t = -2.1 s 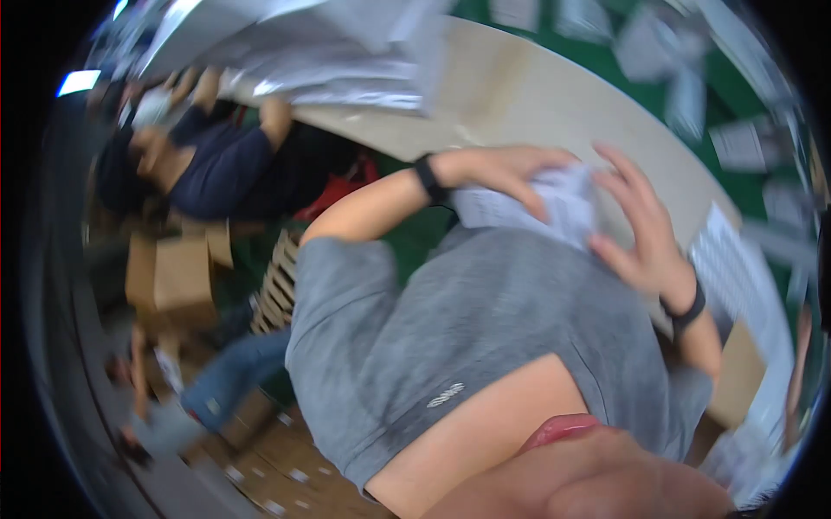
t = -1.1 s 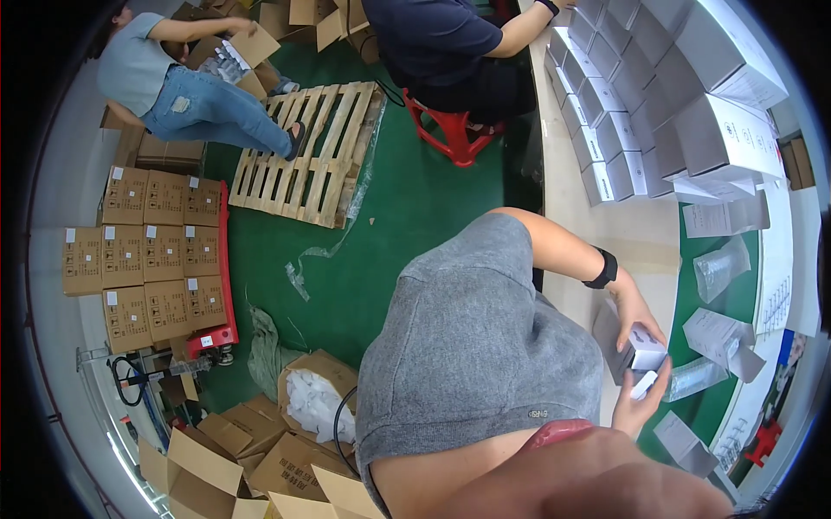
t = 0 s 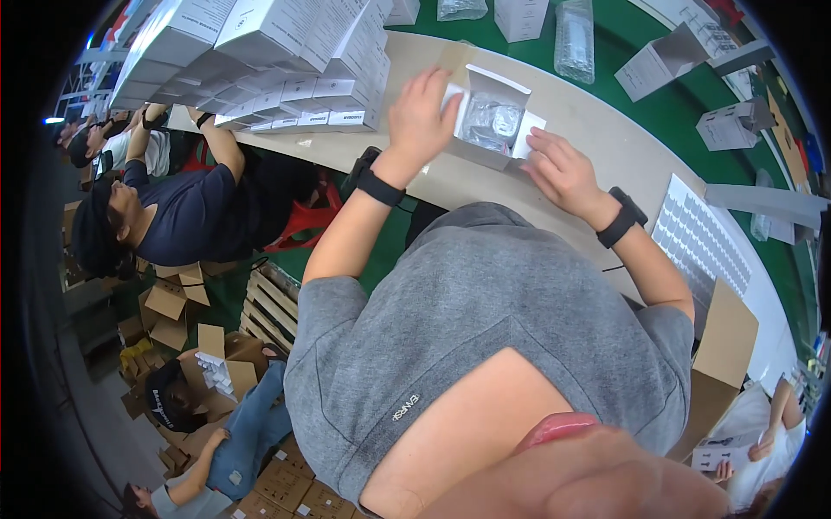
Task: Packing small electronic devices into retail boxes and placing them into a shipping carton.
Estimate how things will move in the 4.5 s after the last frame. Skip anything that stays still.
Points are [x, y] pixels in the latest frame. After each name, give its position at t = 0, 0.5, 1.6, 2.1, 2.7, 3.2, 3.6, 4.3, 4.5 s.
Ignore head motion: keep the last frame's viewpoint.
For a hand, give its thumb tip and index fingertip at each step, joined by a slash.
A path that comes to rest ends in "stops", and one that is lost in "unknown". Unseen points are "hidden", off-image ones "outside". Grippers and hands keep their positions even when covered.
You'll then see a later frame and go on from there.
white retail box: [490, 119] [490, 122] [515, 150] [508, 139] [521, 135] [501, 136] [499, 133] [433, 132] [460, 131]
bubble-wrapped device: [491, 122] [489, 124] [501, 162] [489, 151] [513, 149] [491, 142] [499, 135] [382, 162] [418, 151]
left hand: [464, 95]/[457, 88] [474, 130]/[481, 118] [492, 172]/[492, 147] [483, 155]/[486, 136] [501, 160]/[512, 135] [477, 149]/[498, 128] [481, 145]/[483, 128] [429, 170]/[432, 118] [454, 159]/[462, 117]
right hand: [535, 168]/[534, 154] [521, 143]/[508, 126] [545, 145]/[524, 139] [528, 173]/[511, 151] [554, 164]/[537, 146] [540, 162]/[516, 139] [524, 165]/[513, 144] [512, 202]/[498, 163] [509, 150]/[499, 92]

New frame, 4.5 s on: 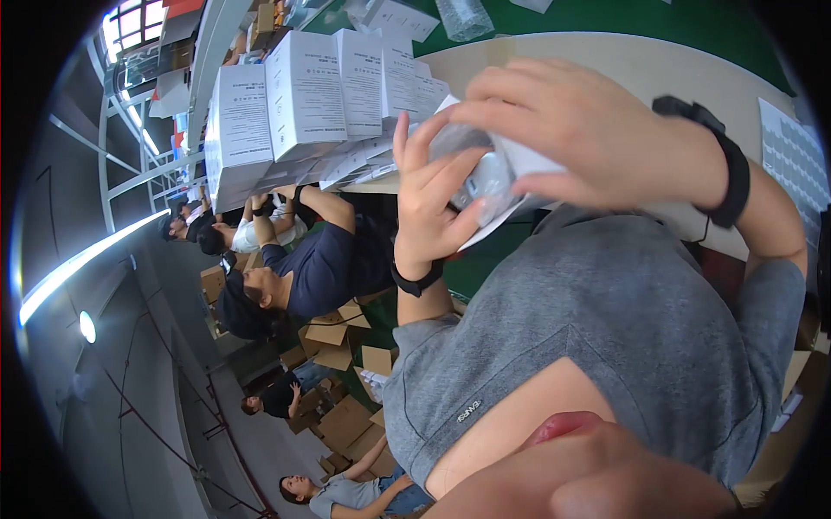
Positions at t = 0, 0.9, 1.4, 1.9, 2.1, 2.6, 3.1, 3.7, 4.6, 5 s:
white retail box: [487, 175] [553, 115] [559, 129] [583, 96] [599, 96] [455, 116] [424, 145] [524, 64] outside outside
bubble-wrapped device: [483, 182] [521, 128] [427, 177] outside outside [557, 2] stops
small bag with blue cable: hidden hidden [488, 137] [488, 137] [488, 137] [493, 111] [498, 85] [524, 83] hidden hidden
left hand: [500, 196]/[489, 153] [571, 135]/[510, 75] [573, 141]/[525, 71] [581, 111]/[553, 66] [574, 99]/[557, 89] [394, 141]/[406, 109] [395, 166]/[390, 145] [466, 65]/[480, 40] [500, 95]/[496, 80] [439, 143]/[401, 139]
right hand: [537, 176]/[494, 130] [567, 122]/[544, 103] [559, 96]/[500, 60] unknown

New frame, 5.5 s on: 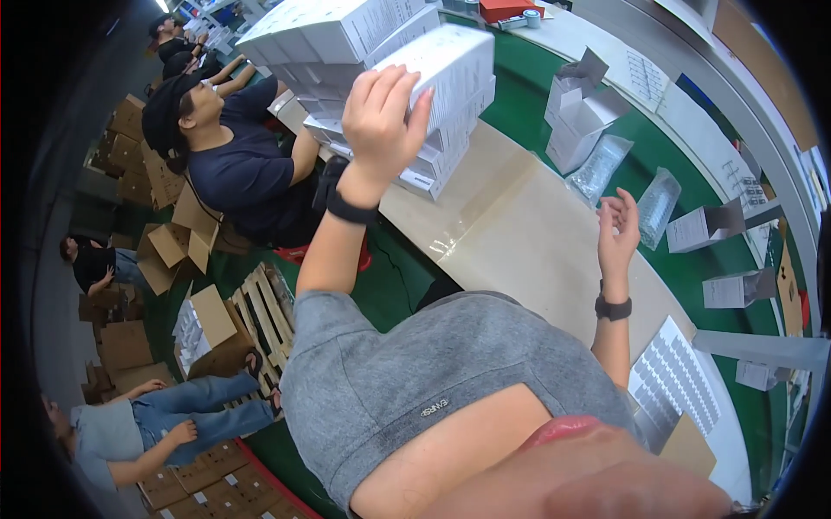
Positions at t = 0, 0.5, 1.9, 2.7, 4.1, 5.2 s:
white retail box: [439, 71] [567, 235] [549, 280] [573, 243] [585, 238] [608, 263]
bubble-wrapped device: hidden hidden hidden [562, 247] [572, 242] [637, 270]
left hand: [433, 94]/[423, 78] [559, 230]/[582, 177] [523, 304]/[570, 265] [559, 229]/[555, 227] [564, 257]/[564, 244] [591, 308]/[614, 231]
right hand: [597, 208]/[619, 186] [559, 267]/[588, 203] [607, 306]/[605, 274] [602, 273]/[618, 252] [573, 255]/[582, 246] [642, 286]/[658, 252]

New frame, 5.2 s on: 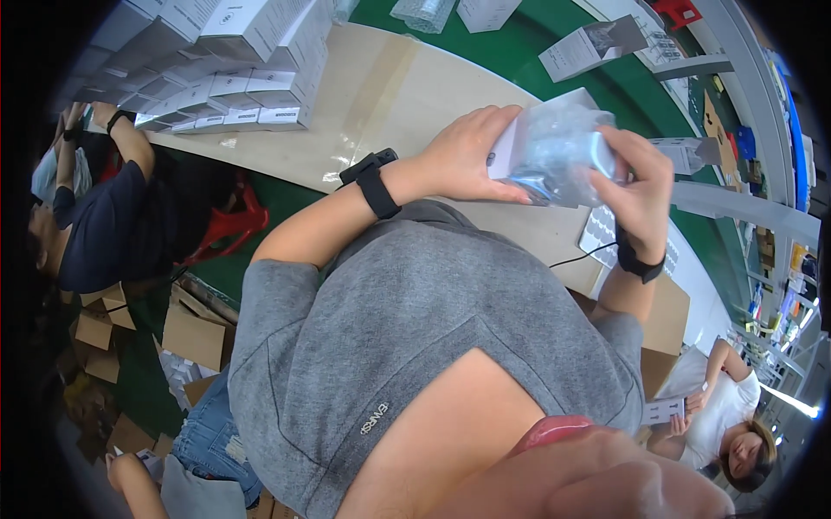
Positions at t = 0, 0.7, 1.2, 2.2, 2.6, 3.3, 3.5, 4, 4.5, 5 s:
white retail box: [526, 149] [506, 148] [478, 102] [588, 84] stops
bubble-wrapped device: [565, 153] [562, 128] [625, 146] [598, 130] stops
white retail box: hidden hidden hidden hidden hidden [507, 228] [513, 227] [453, 255] [449, 277] [496, 230]
left hand: [519, 204]/[524, 110] [519, 184]/[507, 105] [485, 81]/[469, 60] [508, 132]/[499, 74] unknown
right hand: [579, 179]/[592, 135] [597, 139]/[611, 104] [662, 146]/[675, 142] [582, 183]/[583, 174] [543, 168]/[541, 158] [494, 284]/[531, 165] [527, 248]/[571, 184] [514, 264]/[498, 212] [509, 300]/[503, 280] [525, 253]/[538, 215]

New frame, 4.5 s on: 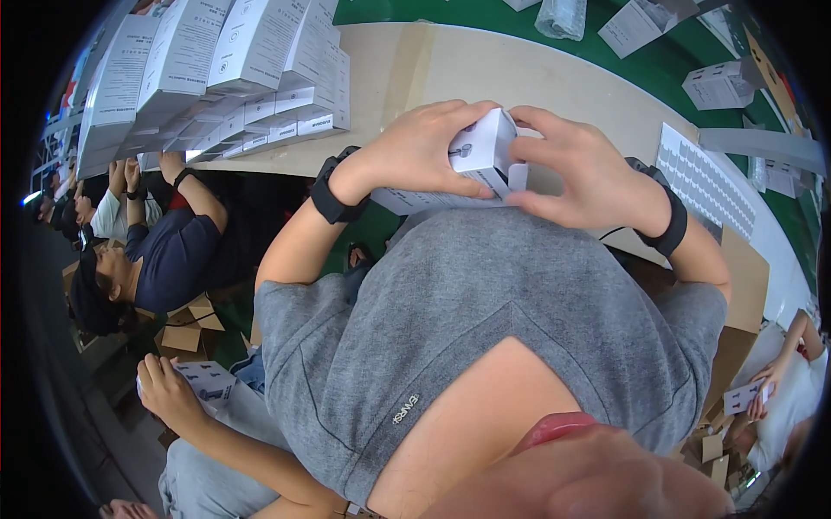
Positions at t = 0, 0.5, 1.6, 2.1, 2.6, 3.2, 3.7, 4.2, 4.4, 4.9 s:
white retail box: [467, 162] [508, 116] [521, 112] [495, 96] [498, 95] [487, 83] [454, 94] [523, 82] [525, 106] [501, 99]
bubble-wrapped device: hidden hidden [516, 123] [499, 111] [507, 106] [487, 94] [465, 106] [539, 95] [548, 92] [672, 38]
left hand: [485, 194]/[495, 105] [502, 144]/[507, 75] [508, 131]/[511, 113] [498, 126]/[494, 108] [484, 117]/[481, 107] [475, 115]/[472, 81] [458, 137]/[450, 90] [515, 120]/[453, 33] [534, 137]/[502, 59] [507, 104]/[482, 50]
right hand: [540, 176]/[523, 153] [548, 132]/[541, 88] [552, 158]/[545, 142] [534, 125]/[509, 108] [537, 145]/[530, 137] [549, 133]/[547, 122] [513, 151]/[515, 116] [527, 120]/[535, 85] [535, 112]/[545, 76] [729, 60]/[732, 39]

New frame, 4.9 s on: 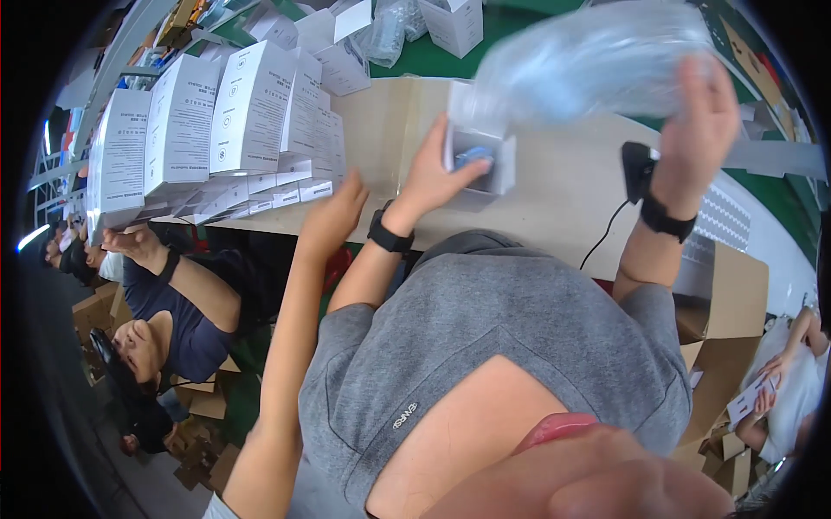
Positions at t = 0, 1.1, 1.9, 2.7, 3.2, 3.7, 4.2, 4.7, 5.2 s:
white retail box: [480, 156] [667, 94] [609, 46] [609, 46] [609, 46] [609, 46] [609, 46] [482, 20] [447, 25]
bubble-wrapped device: [591, 65] hidden [676, 113] stops
white retail box: [251, 108] [251, 108] [270, 106] [477, 195] [474, 188] [482, 193] [484, 190] [486, 189] [511, 149]
white retail box: [618, 64] [618, 64] [618, 64] [536, 36] [673, 148] [612, 30] [580, 30] [554, 28] [554, 28]
left hand: [485, 160]/[459, 114] [452, 149]/[378, 67] [295, 147]/[258, 141] [472, 203]/[476, 180] [467, 193]/[469, 165] [491, 199]/[471, 155] [499, 201]/[485, 157] [503, 202]/[491, 155] [499, 176]/[446, 48]
right hand: [658, 62]/[659, 38] [627, 115]/[640, 102] [599, 110]/[619, 88] [527, 35]/[530, 32] [681, 114]/[692, 120] [615, 37]/[626, 37] [576, 18]/[589, 14] outside [518, 204]/[521, 111]

